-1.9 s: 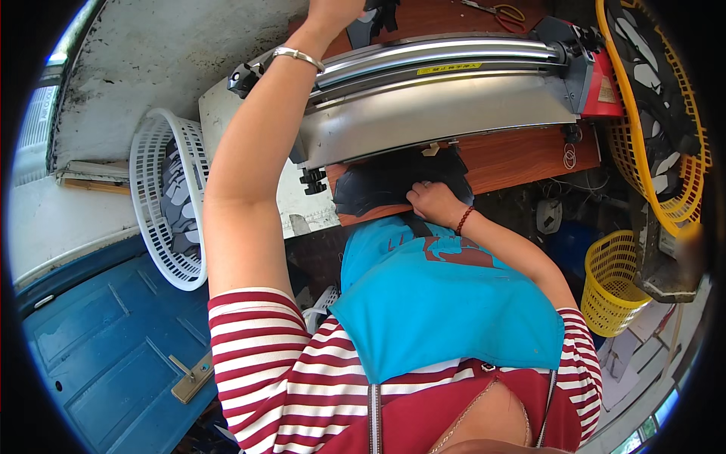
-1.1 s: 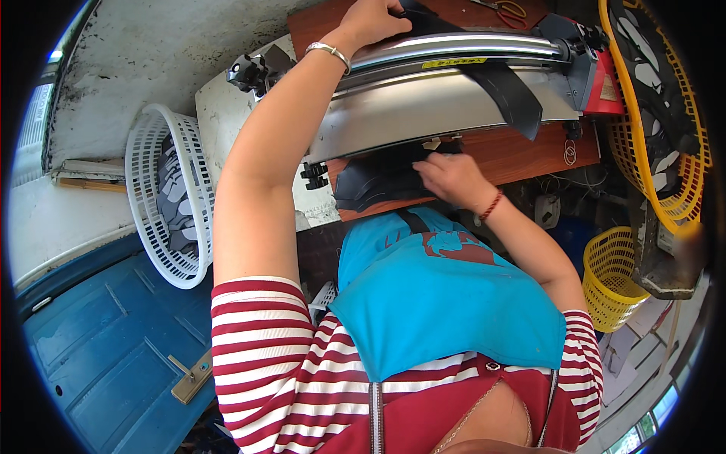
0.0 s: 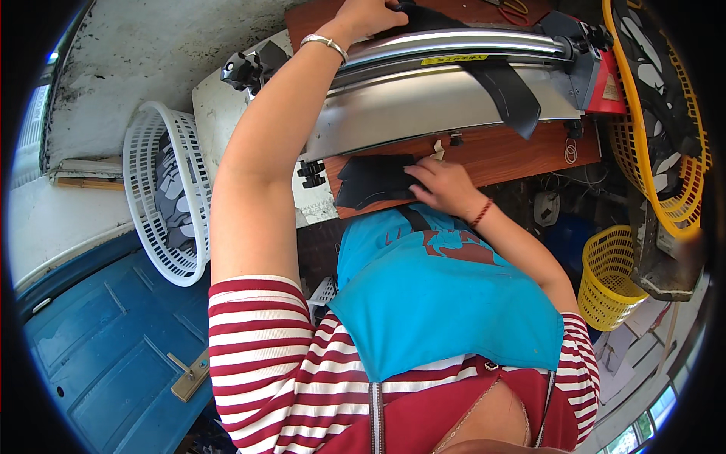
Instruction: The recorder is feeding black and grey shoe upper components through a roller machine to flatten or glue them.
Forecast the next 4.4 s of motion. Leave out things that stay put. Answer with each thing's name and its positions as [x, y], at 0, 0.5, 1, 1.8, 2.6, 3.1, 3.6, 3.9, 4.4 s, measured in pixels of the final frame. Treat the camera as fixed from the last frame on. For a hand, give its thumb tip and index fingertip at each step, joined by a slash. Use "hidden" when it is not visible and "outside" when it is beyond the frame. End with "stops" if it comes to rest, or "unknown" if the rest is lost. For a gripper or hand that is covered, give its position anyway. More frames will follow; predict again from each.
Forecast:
small bunch of black and grey shoe pieces: [399, 11] [390, 0] [382, 13] [394, 1] [410, 3] outside [84, 119] [103, 177] [169, 166]
curved black shoe piece: [482, 66] [471, 4] hidden hidden hidden hidden hidden hidden hidden
curved black shoe piece: [388, 179] [396, 179] [460, 106] [474, 5] hidden hidden hidden hidden hidden
curved black shoe piece: hidden hidden [417, 177] [406, 194] [484, 60] [475, 2] hidden hidden hidden
small beige scrap: [437, 150] [437, 150] [437, 150] [437, 150] [437, 150] [469, 166] hidden hidden hidden
left hand: [398, 20]/[390, 18] outside [389, 32]/[402, 33] outside [409, 13]/[403, 6] outside [41, 167]/[41, 170] [84, 168]/[81, 172] [167, 113]/[154, 104]
right hand: [416, 190]/[410, 174] [413, 202]/[407, 189] [507, 156]/[503, 143] [434, 199]/[426, 192] [465, 172]/[459, 162] [463, 165]/[459, 157] [504, 239]/[502, 231] [482, 223]/[480, 218] [486, 260]/[489, 258]

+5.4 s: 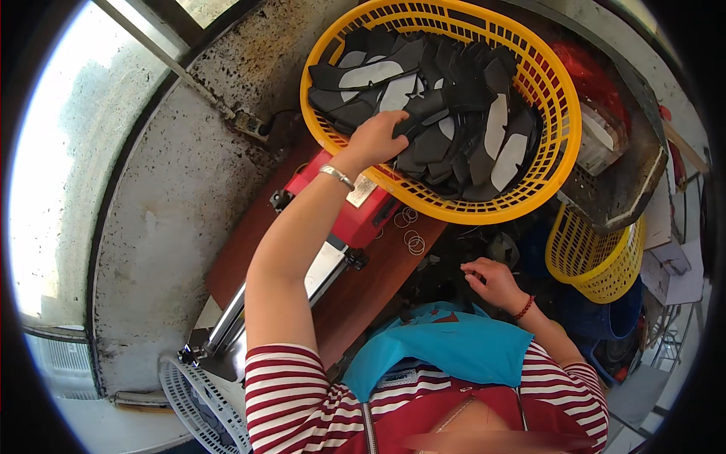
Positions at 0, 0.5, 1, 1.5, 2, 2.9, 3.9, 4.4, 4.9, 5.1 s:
curved black shoe piece: [422, 113] [458, 120] [470, 60] hidden hidden hidden hidden hidden hidden hidden
thick stack of black and grey shoe pieces: [467, 116] [467, 116] [467, 116] [464, 117] [488, 113] [448, 107] [448, 107] [483, 119] [488, 113] [478, 116]
left hand: [402, 141]/[402, 115] [406, 127]/[400, 114] [467, 99]/[472, 95] [444, 123]/[417, 100] [511, 142]/[478, 110] [439, 121]/[421, 100] [448, 133]/[399, 102] [485, 146]/[442, 108] [500, 148]/[462, 106] [479, 123]/[449, 104]
right hand: [468, 280]/[463, 270] [489, 287]/[486, 279] [494, 279]/[491, 270] [496, 279]/[495, 271] [490, 280]/[489, 272] [490, 289]/[489, 281] [486, 281]/[485, 273] [484, 286]/[482, 278] [482, 284]/[480, 277] [488, 283]/[486, 275]

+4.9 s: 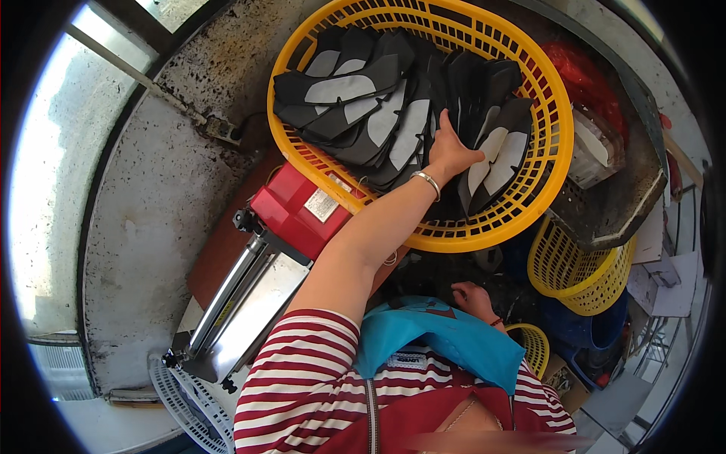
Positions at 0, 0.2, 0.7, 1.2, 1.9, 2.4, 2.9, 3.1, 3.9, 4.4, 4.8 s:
thick stack of black and grey shoe pieces: [467, 119] [456, 123] [499, 150] [495, 156] [494, 149] [469, 124] [483, 144] [459, 171] [306, 363] [294, 351] [297, 349]
left hand: [478, 159]/[439, 112] [455, 134]/[424, 109] [489, 185]/[462, 135] [495, 176]/[465, 155] [493, 167]/[459, 142] [447, 139]/[465, 141] [462, 191]/[465, 145] [430, 229]/[441, 159] [308, 385]/[293, 370] [286, 371]/[283, 360] [297, 366]/[294, 358]
right hand: [455, 296]/[454, 288] [461, 295]/[460, 287] [465, 299]/[463, 293] [465, 299]/[464, 293] [459, 296]/[458, 290] [496, 278]/[494, 263] [504, 181]/[510, 134] [467, 249]/[486, 154] [321, 347]/[300, 345] [300, 342]/[287, 341] [323, 342]/[312, 346]

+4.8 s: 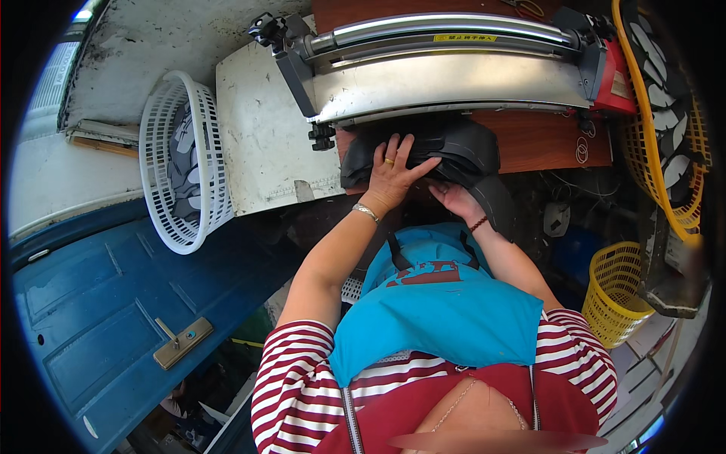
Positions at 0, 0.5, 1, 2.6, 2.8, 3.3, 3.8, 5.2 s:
curved black shoe piece: hidden hidden hidden [509, 49] [488, 6] hidden hidden hidden
curved black shoe piece: hidden hidden hidden hidden [414, 165] [487, 60] [489, 4] hidden
curved black shoe piece: hidden hidden hidden hidden hidden hidden [410, 165] [481, 61]
left hand: [413, 172]/[436, 160] [413, 180]/[442, 173] [402, 137]/[395, 121] outside outside [418, 13]/[400, 19] outside [421, 12]/[412, 20]
right hand: [458, 169]/[440, 162] [496, 175]/[498, 157] [432, 176]/[431, 155] [439, 187]/[428, 170] [443, 186]/[435, 177] [471, 86]/[473, 76] [450, 177]/[445, 166] [484, 87]/[483, 77]

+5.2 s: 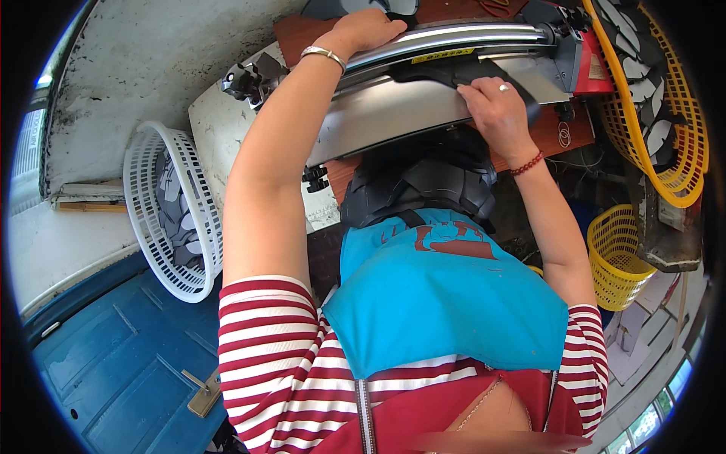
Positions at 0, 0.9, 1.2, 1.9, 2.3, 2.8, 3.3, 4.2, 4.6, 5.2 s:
curved black shoe piece: hidden hidden [410, 183] [427, 160] [461, 77] [448, 14] hidden hidden hidden hidden
curved black shoe piece: hidden hidden hidden hidden hidden [478, 139] [447, 149] [507, 56] [447, 17] hidden
small bunch of black and grey shoe pieces: [374, 9] [389, 23] [365, 24] [385, 19] [405, 16] [378, 11] [369, 8] [396, 22] [392, 20] [388, 16]
left hand: [394, 28]/[385, 37] outside outside [359, 18]/[366, 9] [402, 28]/[382, 36] outside outside [394, 4]/[379, 3] [384, 4]/outside [374, 13]/[389, 7]
right hand: [468, 101]/[466, 92] [433, 206]/[428, 175] [427, 206]/[415, 181] [492, 176]/[488, 166] [477, 109]/[474, 98] [473, 172]/[463, 156] [490, 169]/[482, 154] [438, 145]/[432, 132] [431, 154]/[434, 143] [473, 178]/[468, 169]

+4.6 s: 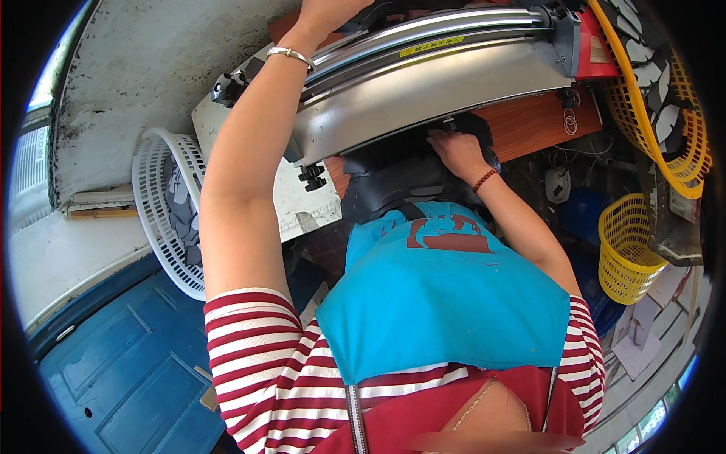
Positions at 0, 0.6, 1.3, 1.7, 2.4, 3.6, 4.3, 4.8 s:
curved black shoe piece: [417, 143] [415, 151] [481, 50] hidden hidden hidden hidden hidden
curved black shoe piece: hidden hidden hidden [402, 186] [465, 54] hidden hidden hidden
small bunch of black and grey shoe pieces: [374, 14] [364, 13] [344, 32] [344, 30] [363, 22] [349, 12] [121, 118] [177, 246]
left hand: outside [354, 9]/[369, 1] [352, 1]/[339, 4] outside [362, 26]/[345, 28] [367, 17]/[358, 9] [89, 122]/[85, 121] [186, 224]/[177, 213]
right hand: [430, 147]/[433, 135] [469, 171]/[463, 162] [430, 200]/[417, 181] [428, 193]/[422, 184] [418, 181]/[411, 168] [425, 180]/[419, 169] [425, 191]/[408, 174] [419, 184]/[413, 179]

